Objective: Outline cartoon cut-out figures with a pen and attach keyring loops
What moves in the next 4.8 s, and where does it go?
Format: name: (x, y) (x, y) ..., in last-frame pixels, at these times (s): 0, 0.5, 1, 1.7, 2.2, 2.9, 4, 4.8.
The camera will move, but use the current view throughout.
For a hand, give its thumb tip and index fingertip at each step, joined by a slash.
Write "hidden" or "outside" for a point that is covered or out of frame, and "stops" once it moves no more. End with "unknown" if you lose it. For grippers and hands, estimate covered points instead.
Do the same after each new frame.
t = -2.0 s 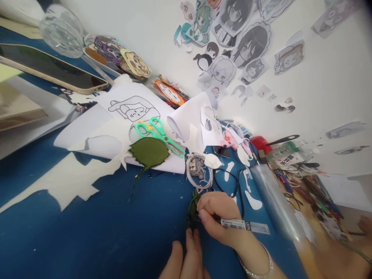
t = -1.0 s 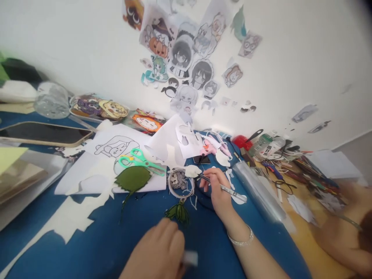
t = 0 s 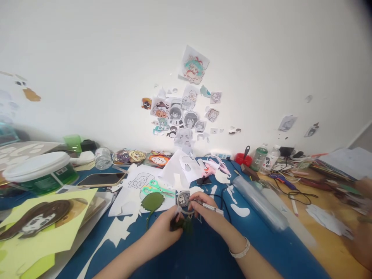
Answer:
clear gel pen with white label: (208, 207) (215, 204) (211, 208) (213, 220) stops
clear pen cap with black clip: (178, 218) (190, 244) (177, 218) (187, 213) stops
small green leaf cut-out with dark veins: (185, 225) (184, 230) (184, 234) (185, 233) stops
left hand: (176, 228)/(178, 225) (181, 251)/(187, 243) (185, 227)/(173, 227) (189, 232)/(181, 225) stops
right hand: (191, 202)/(189, 201) (196, 199)/(199, 207) (189, 207)/(196, 213) (194, 227)/(205, 231) (194, 226)/(205, 229) (193, 229)/(204, 234) (194, 228)/(205, 229) (193, 227)/(205, 230)

